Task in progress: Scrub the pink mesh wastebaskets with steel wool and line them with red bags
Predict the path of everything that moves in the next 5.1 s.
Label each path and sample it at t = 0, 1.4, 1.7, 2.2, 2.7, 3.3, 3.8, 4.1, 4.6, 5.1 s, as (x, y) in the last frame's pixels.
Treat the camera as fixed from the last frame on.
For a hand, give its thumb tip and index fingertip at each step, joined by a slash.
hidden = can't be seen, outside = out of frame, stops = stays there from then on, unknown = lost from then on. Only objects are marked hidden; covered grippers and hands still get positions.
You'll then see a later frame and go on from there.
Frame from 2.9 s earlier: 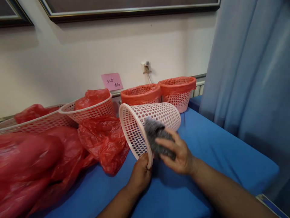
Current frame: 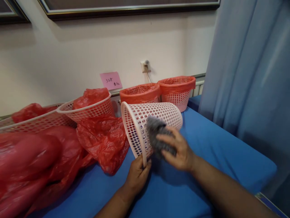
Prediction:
gray steel wool scrubbing cloth: (160, 137) (158, 146) (185, 121) (159, 147) (164, 139) (185, 123) (174, 125) (162, 136) (181, 123) (160, 138)
left hand: (153, 162)/(157, 154) (157, 166)/(162, 156) (155, 162)/(162, 151) (157, 163)/(160, 153) (156, 166)/(164, 157) (156, 163)/(159, 150) (150, 163)/(161, 150) (154, 161)/(162, 154) (151, 160)/(156, 152) (152, 162)/(161, 151)
right hand: (166, 150)/(160, 137) (165, 161)/(157, 146) (185, 118)/(186, 112) (165, 161)/(155, 148) (170, 150)/(163, 136) (184, 119)/(184, 114) (175, 129)/(174, 120) (169, 145)/(163, 132) (179, 124)/(178, 116) (168, 149)/(161, 136)

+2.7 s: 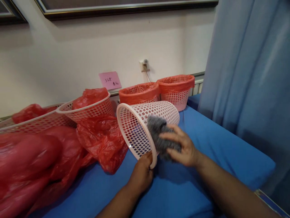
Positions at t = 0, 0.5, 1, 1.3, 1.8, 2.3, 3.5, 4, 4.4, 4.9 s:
gray steel wool scrubbing cloth: (162, 137) (184, 122) (173, 124) (161, 135) (179, 122) (159, 137) (191, 112) (188, 109) (173, 115) (188, 110)
left hand: (155, 165)/(163, 155) (155, 161)/(158, 148) (149, 162)/(160, 149) (153, 160)/(161, 153) (151, 159)/(155, 151) (151, 161)/(160, 150) (150, 159)/(155, 152) (152, 158)/(157, 154) (150, 157)/(153, 149) (151, 160)/(158, 150)
right hand: (169, 148)/(161, 135) (183, 118)/(183, 112) (174, 128)/(173, 119) (167, 144)/(161, 131) (178, 123)/(177, 115) (167, 148)/(160, 135) (186, 118)/(198, 109) (186, 121)/(190, 108) (169, 128)/(175, 111) (182, 121)/(195, 107)

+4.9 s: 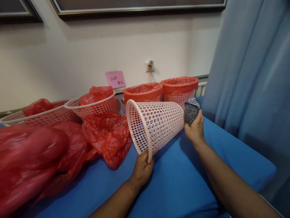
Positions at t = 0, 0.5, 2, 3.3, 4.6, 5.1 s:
gray steel wool scrubbing cloth: (191, 111) (177, 118) (176, 114) (167, 125) (186, 113) (155, 142)
left hand: (154, 158)/(160, 149) (152, 157)/(160, 147) (152, 157)/(158, 148) (157, 157)/(161, 147) (154, 157)/(161, 146) (155, 158)/(156, 152)
right hand: (184, 122)/(198, 108) (177, 124)/(185, 111) (170, 132)/(172, 117) (172, 130)/(183, 115) (181, 121)/(188, 109) (163, 162)/(152, 154)

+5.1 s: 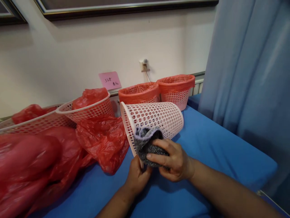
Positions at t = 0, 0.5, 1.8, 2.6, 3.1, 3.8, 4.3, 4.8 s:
gray steel wool scrubbing cloth: (150, 146) (180, 114) (183, 116) (185, 115) (171, 119) (153, 151) (174, 117) (149, 149)
left hand: (152, 162)/(153, 155) (152, 166)/(159, 152) (151, 170)/(160, 153) (154, 167)/(160, 155) (149, 165)/(162, 152) (152, 164)/(155, 160) (149, 158)/(153, 150) (147, 160)/(152, 152)
right hand: (160, 167)/(146, 161) (178, 125)/(179, 112) (181, 121)/(182, 111) (183, 120)/(185, 111) (177, 131)/(174, 119) (164, 167)/(149, 159) (175, 129)/(174, 116) (161, 161)/(147, 151)

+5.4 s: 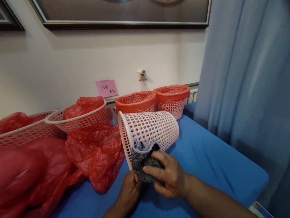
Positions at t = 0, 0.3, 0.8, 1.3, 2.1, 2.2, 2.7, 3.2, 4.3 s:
unlined pink mesh wastebasket: (147, 137) (146, 138) (145, 138) (145, 138) (144, 145) (141, 145) (140, 141) (139, 141) (136, 141)
gray steel wool scrubbing cloth: (146, 160) (180, 127) (179, 127) (159, 137) (184, 134) (187, 134) (184, 142) (177, 153) (176, 145)
left hand: (147, 173)/(151, 166) (145, 169)/(149, 159) (145, 169)/(149, 159) (145, 168)/(148, 163) (114, 152)/(117, 156) (108, 144)/(110, 147) (159, 140)/(159, 128) (161, 136)/(158, 128) (158, 137)/(156, 129)
right hand: (158, 175)/(146, 164) (180, 132)/(180, 122) (178, 132)/(179, 123) (166, 150)/(161, 137) unknown

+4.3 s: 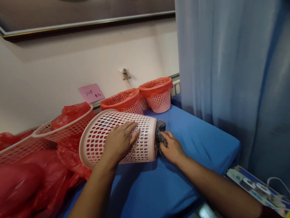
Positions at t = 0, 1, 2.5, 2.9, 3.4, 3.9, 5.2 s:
unlined pink mesh wastebasket: (119, 138) (118, 138) (117, 138) (115, 139) (107, 142) stops
gray steel wool scrubbing cloth: (161, 135) (164, 149) (162, 130) (162, 132) (155, 148) (154, 133) (146, 165)
left hand: (139, 131)/(139, 124) (138, 130)/(137, 123) (136, 132)/(135, 124) (134, 138)/(133, 129) (137, 155)/(122, 134) (131, 158)/(122, 137) (131, 157)/(122, 136)
right hand: (161, 144)/(158, 133) (165, 152)/(159, 145) (162, 138)/(159, 130) (162, 136)/(159, 128) (156, 153)/(149, 143) (156, 142)/(153, 129) (149, 168)/(143, 162)

